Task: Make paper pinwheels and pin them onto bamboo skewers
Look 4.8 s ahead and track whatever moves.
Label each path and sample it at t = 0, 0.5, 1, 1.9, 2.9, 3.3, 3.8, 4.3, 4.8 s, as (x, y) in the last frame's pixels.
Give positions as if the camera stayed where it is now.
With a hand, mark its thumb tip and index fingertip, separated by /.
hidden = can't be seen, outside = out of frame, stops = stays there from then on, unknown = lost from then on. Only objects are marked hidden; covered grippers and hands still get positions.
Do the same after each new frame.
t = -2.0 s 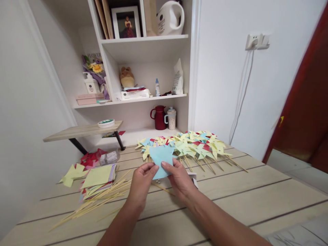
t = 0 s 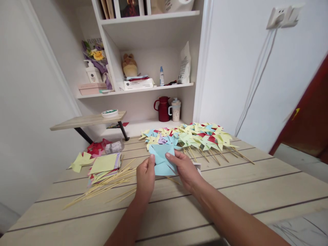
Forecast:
light blue paper square for pinwheel: (163, 159) (164, 155) (166, 160) (165, 164) (166, 161) (166, 161) (156, 161) stops
left hand: (155, 155)/(155, 170) (160, 160)/(160, 157) (162, 160)/(159, 166) (160, 160)/(159, 165) (162, 159)/(162, 159) (165, 162)/(167, 159) (152, 158)/(153, 158) stops
right hand: (166, 153)/(164, 156) (170, 151)/(167, 152) (168, 153)/(167, 154) (163, 161)/(165, 156) (166, 159)/(168, 152) (166, 158)/(168, 153) (165, 162)/(170, 142) (162, 171)/(158, 161) (169, 153)/(162, 155)

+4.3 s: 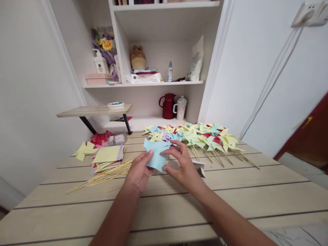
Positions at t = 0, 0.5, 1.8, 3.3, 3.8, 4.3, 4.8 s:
light blue paper square for pinwheel: (156, 154) (158, 154) (164, 153) (158, 154) (164, 153) stops
left hand: (155, 151)/(155, 150) (155, 151)/(156, 151) (161, 154)/(164, 155) (156, 152)/(158, 151) (163, 155)/(166, 157) stops
right hand: (166, 166)/(162, 155) (175, 148)/(167, 150) (167, 162)/(164, 163) (168, 161)/(164, 156) (167, 160)/(169, 162) (166, 160)/(168, 163) (168, 160)/(171, 164)

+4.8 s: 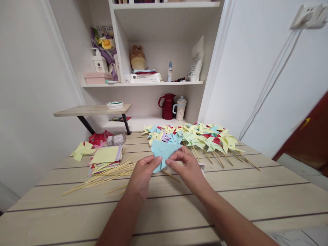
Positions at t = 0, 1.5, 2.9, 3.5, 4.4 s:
light blue paper square for pinwheel: (164, 154) (167, 158) (164, 162) (156, 163) (159, 165)
left hand: (164, 157)/(166, 158) (162, 162)/(166, 165) (162, 159)/(161, 161) (155, 157)/(157, 159) (158, 161)/(159, 161)
right hand: (167, 160)/(171, 165) (168, 162)/(168, 161) (172, 154)/(172, 149) (166, 168)/(161, 163) (165, 167)/(164, 168)

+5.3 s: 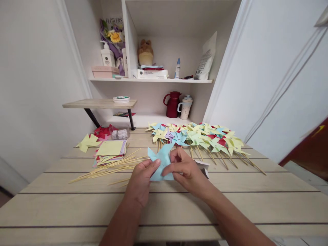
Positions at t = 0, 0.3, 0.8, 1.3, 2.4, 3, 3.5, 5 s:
left hand: (163, 160)/(165, 163) (162, 159)/(163, 161) (161, 158)/(162, 160) (162, 160)/(163, 163) (166, 161)/(165, 163) (166, 160)/(162, 166) (167, 162)/(163, 170) (167, 161)/(163, 169)
right hand: (171, 170)/(161, 177) (168, 166)/(165, 167) (171, 163)/(167, 158) (169, 166)/(168, 168) (166, 167)/(174, 170) (168, 165)/(170, 169) (167, 165)/(174, 169) (167, 167)/(172, 172)

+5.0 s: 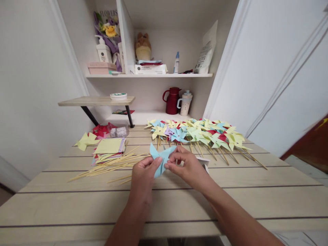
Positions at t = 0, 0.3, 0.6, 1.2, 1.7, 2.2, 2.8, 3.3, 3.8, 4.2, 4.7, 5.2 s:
light blue paper square for pinwheel: (162, 159) (158, 158) (157, 157) (156, 157) (160, 157) (162, 158) (164, 159) (164, 161) (166, 162) (161, 150) (167, 133) (167, 139)
left hand: (165, 157)/(161, 166) (159, 154)/(159, 157) (158, 155)/(160, 156) (156, 154)/(158, 155) (161, 156)/(158, 164) (164, 159)/(160, 172) (165, 160)/(166, 166) (161, 159)/(164, 161) (164, 158)/(165, 160) (149, 142)/(143, 133) (157, 135)/(161, 128) (166, 141)/(166, 143)
right hand: (166, 164)/(171, 169) (166, 168)/(164, 164) (163, 169)/(159, 170) (164, 166)/(163, 168) (164, 165)/(169, 167) (165, 164)/(172, 168) (165, 163)/(173, 168) (172, 155)/(172, 144) (168, 158)/(171, 160) (165, 143)/(170, 147) (172, 130)/(175, 134) (171, 137)/(173, 140)

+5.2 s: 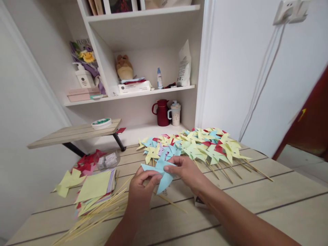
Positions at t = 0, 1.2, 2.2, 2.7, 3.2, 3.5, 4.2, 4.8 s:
light blue paper square for pinwheel: (161, 172) (160, 177) (158, 177) (157, 183) (157, 184) (157, 183) (153, 183) (148, 183)
left hand: (160, 175)/(160, 176) (160, 178)/(160, 183) (161, 175)/(158, 172) (157, 178)/(157, 183) (158, 178)/(156, 181) (159, 177)/(159, 180) (152, 176)/(154, 179) (149, 176)/(153, 179)
right hand: (164, 168)/(168, 171) (161, 173)/(164, 178) (159, 173)/(164, 177) (159, 171)/(161, 179) (159, 170)/(163, 180) (158, 175)/(167, 181) (162, 175)/(162, 166) (157, 190)/(156, 193)

